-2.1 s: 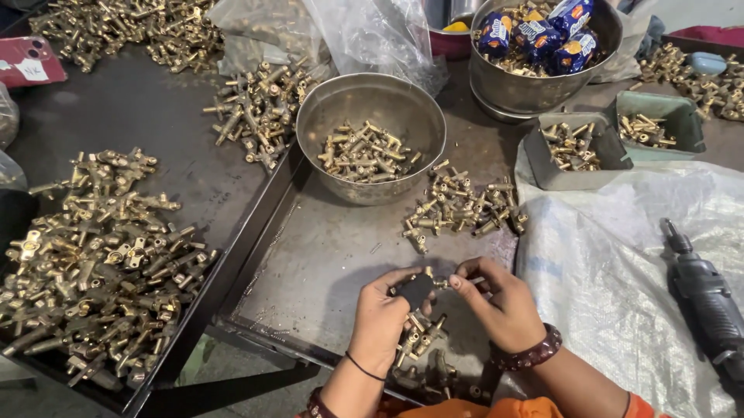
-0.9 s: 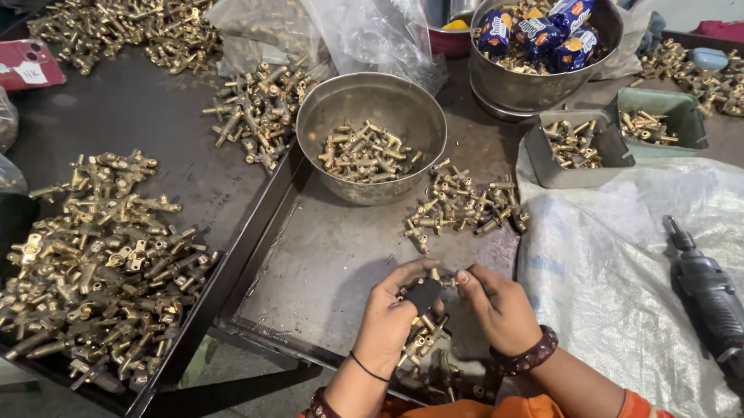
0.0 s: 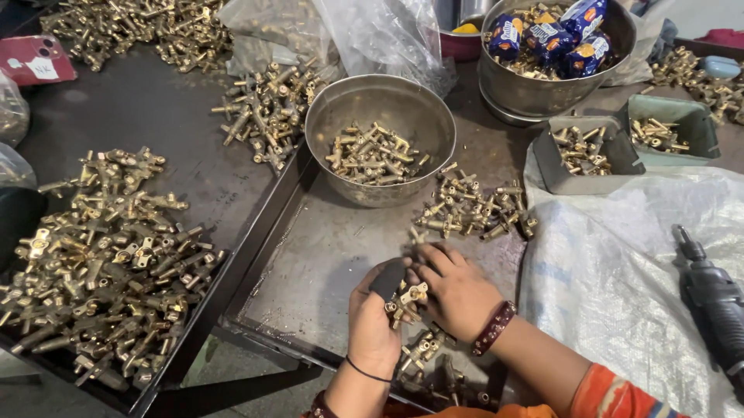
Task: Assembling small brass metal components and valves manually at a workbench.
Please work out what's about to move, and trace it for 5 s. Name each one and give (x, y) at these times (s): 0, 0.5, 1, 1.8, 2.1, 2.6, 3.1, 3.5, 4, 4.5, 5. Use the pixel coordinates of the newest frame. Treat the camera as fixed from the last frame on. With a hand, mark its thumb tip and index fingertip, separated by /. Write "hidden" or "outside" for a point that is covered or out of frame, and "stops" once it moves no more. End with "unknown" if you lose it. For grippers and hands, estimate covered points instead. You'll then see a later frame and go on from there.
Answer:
handful of brass valves: (407, 301) (409, 301) (425, 319) (433, 327) (440, 336) (431, 331) (434, 327) (386, 297) (403, 298) (423, 318) (433, 324)
small brass valve: (417, 242) (434, 282) (438, 268) (443, 284) (460, 288) (451, 298) (445, 284) hidden hidden hidden hidden
small brass valve: hidden hidden hidden hidden hidden hidden hidden (442, 336) (437, 337) (456, 285) (453, 290)
left hand: (390, 270)/(405, 262) (396, 270)/(409, 264) (413, 280)/(430, 286) (435, 298)/(440, 282) (448, 299)/(453, 287) (433, 282)/(449, 294) (435, 293)/(444, 280) (366, 269)/(390, 271) (386, 267)/(399, 265) (419, 284)/(426, 269) (434, 299)/(445, 283)
right hand: (426, 305)/(406, 256) (448, 297)/(443, 268) (438, 294)/(446, 272) (467, 286)/(476, 285) (477, 276)/(475, 296) (463, 295)/(476, 293) (467, 281)/(480, 297) (453, 292)/(453, 296) (440, 346)/(434, 330) (466, 282)/(469, 271) (465, 282)/(460, 276)

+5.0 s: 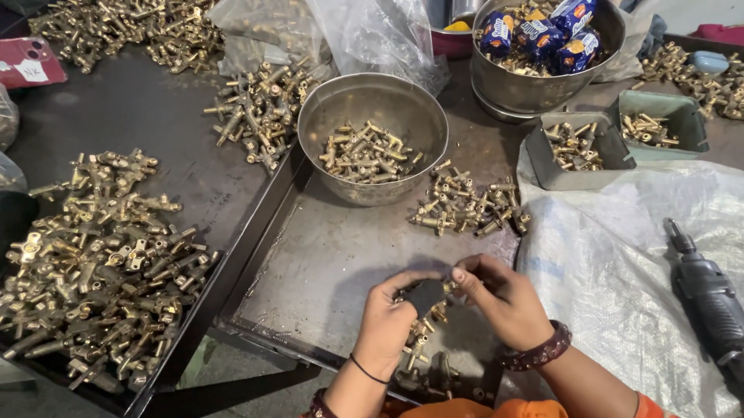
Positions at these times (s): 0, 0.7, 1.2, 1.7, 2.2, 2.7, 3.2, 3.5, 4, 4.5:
handful of brass valves: (428, 320) (427, 322) (425, 324) (427, 328) (425, 323) (419, 323) (387, 287) (396, 292) (414, 303) (428, 313)
small brass valve: (448, 287) (441, 279) (440, 279) (446, 294) (444, 287) (434, 281) hidden hidden hidden hidden
small brass valve: hidden hidden hidden hidden (415, 351) (415, 351) (415, 351) (425, 353) (469, 272) (443, 284)
left hand: (429, 296)/(439, 280) (431, 289)/(440, 277) (432, 288)/(438, 276) (427, 291)/(437, 287) (422, 286)/(435, 276) (426, 288)/(435, 271) (360, 262)/(388, 248) (373, 265)/(393, 260) (404, 275)/(419, 268) (423, 288)/(428, 278)
right hand: (460, 278)/(455, 273) (463, 276)/(459, 295) (464, 272)/(458, 296) (460, 289)/(472, 286) (458, 287)/(466, 285) (463, 276)/(469, 304) (418, 352)/(412, 309) (434, 370)/(421, 342) (467, 294)/(468, 269) (461, 291)/(457, 273)

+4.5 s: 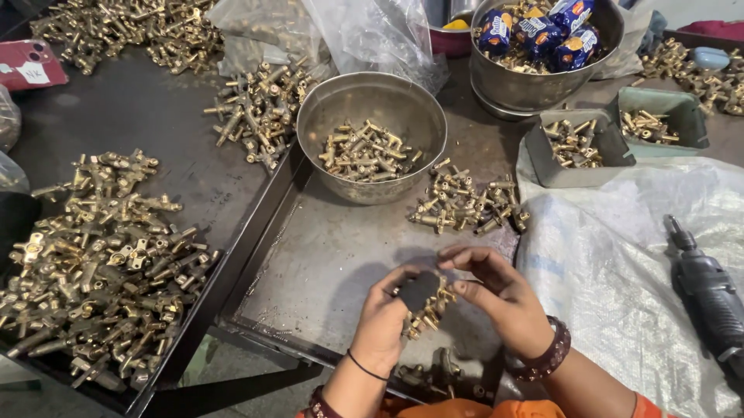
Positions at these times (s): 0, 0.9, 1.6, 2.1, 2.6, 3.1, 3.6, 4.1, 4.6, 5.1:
handful of brass valves: (428, 311) (427, 322) (425, 313) (416, 292) (418, 299) (422, 302) (420, 303) (395, 271) (370, 133) hidden
left hand: (422, 286)/(428, 277) (426, 289)/(437, 280) (427, 283)/(438, 266) (428, 286)/(431, 262) (444, 303)/(415, 245) (448, 306)/(408, 243) (449, 303)/(405, 243) (378, 245)/(388, 231) (427, 181)/(436, 139) (371, 368)/(368, 349)
right hand: (460, 289)/(456, 271) (457, 289)/(458, 279) (456, 289)/(464, 293) (456, 281)/(454, 304) (460, 285)/(444, 285) (467, 286)/(453, 279) (469, 288)/(452, 280) (457, 277)/(445, 283) (456, 283)/(446, 286) (479, 383)/(452, 343)

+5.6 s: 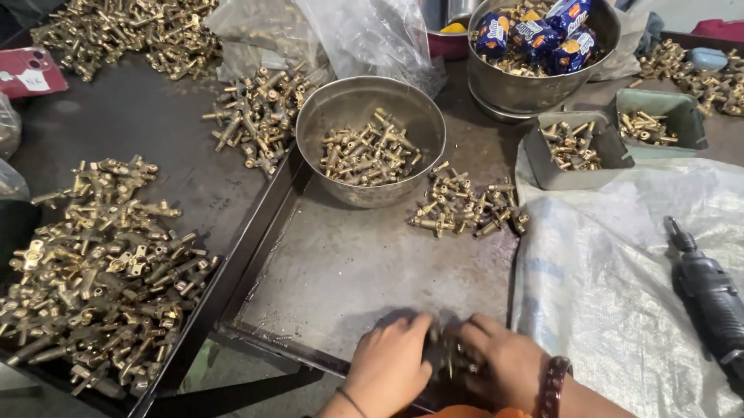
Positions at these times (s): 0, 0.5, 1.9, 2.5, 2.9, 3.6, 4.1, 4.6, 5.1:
small cluster of brass valves: (451, 352) (448, 313) hidden hidden hidden hidden hidden hidden hidden
pile of brass valves: (467, 206) (464, 203) (428, 321) (466, 337) stops
small brass valve: hidden hidden hidden (449, 263) (441, 271) (442, 277) (453, 290) (476, 315) (472, 321)
left hand: (425, 366)/(426, 329) (426, 246)/(424, 191) (360, 239)/(392, 236) (380, 272)/(393, 253) (389, 271)/(400, 256) (405, 270)/(436, 271) (436, 304)/(450, 277) (451, 324)/(465, 320) (447, 354)/(465, 308)
right hand: (469, 381)/(446, 334) (483, 216)/(499, 175) (438, 285)/(421, 259) (456, 268)/(454, 257) (445, 271)/(434, 259) (466, 267)/(449, 252) (480, 286)/(468, 285) (498, 313)/(493, 325) (494, 313)/(488, 340)

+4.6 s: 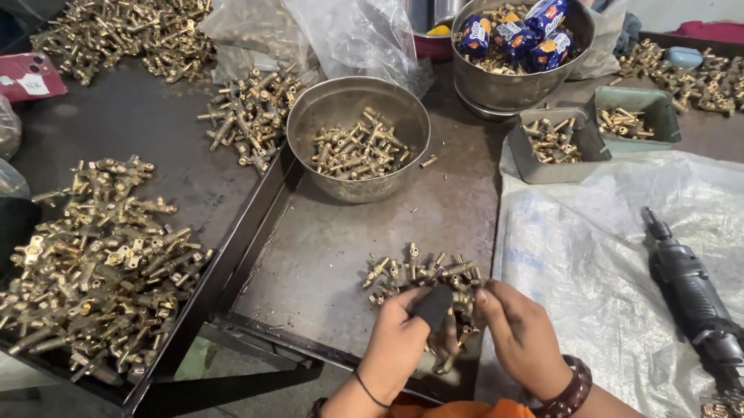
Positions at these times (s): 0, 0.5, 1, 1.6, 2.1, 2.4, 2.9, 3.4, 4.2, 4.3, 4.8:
small brass valve: (462, 298) (458, 304) (353, 297) hidden hidden hidden hidden hidden hidden hidden hidden
small brass valve: hidden hidden (445, 263) (464, 283) (462, 297) (465, 310) (456, 299) hidden hidden hidden hidden
small brass valve: hidden hidden hidden hidden hidden hidden hidden (465, 266) (447, 286) (449, 285) (458, 295)
handful of brass valves: hidden hidden hidden (427, 300) (426, 318) (432, 337) (417, 316) (388, 291) (402, 309) (402, 309) (416, 317)
left hand: (438, 307)/(452, 303) (433, 334)/(450, 290) (350, 260)/(361, 264) (442, 308)/(465, 272) (449, 317)/(457, 291) (444, 297)/(458, 311) (447, 310)/(456, 277) (368, 262)/(392, 254) (432, 314)/(440, 283) (434, 313)/(441, 280) (435, 312)/(446, 295)
right hand: (482, 295)/(479, 308) (480, 297)/(475, 323) (445, 259)/(438, 249) (494, 272)/(482, 277) (485, 292)/(478, 308) (481, 302)/(480, 298) (483, 290)/(474, 313) (463, 271)/(465, 251) (465, 288)/(460, 275) (468, 285)/(462, 290) (471, 284)/(468, 307)

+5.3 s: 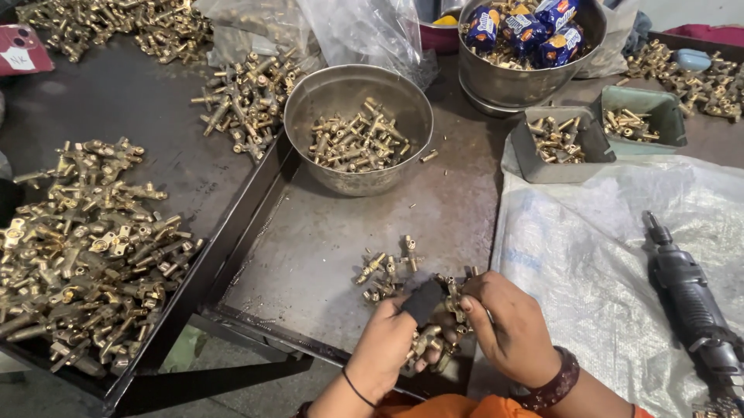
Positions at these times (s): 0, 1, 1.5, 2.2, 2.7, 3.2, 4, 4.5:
handful of brass valves: (427, 341) (391, 268) (356, 142) hidden hidden hidden hidden hidden
small brass valve: hidden hidden (471, 285) (459, 267) (465, 268) (480, 278) stops
left hand: (428, 290)/(446, 309) (371, 236)/(392, 243) (407, 193)/(417, 162) (443, 290)/(465, 256) (439, 286)/(457, 258) (455, 280)/(467, 264) (450, 268)/(467, 269) (449, 278)/(469, 268)
right hand: (465, 298)/(466, 296) (477, 278)/(467, 296) (463, 291)/(474, 270) (480, 273)/(476, 264) (489, 274)/(483, 271) (498, 272)/(483, 291) (499, 271)/(496, 290) (505, 268)/(492, 292)

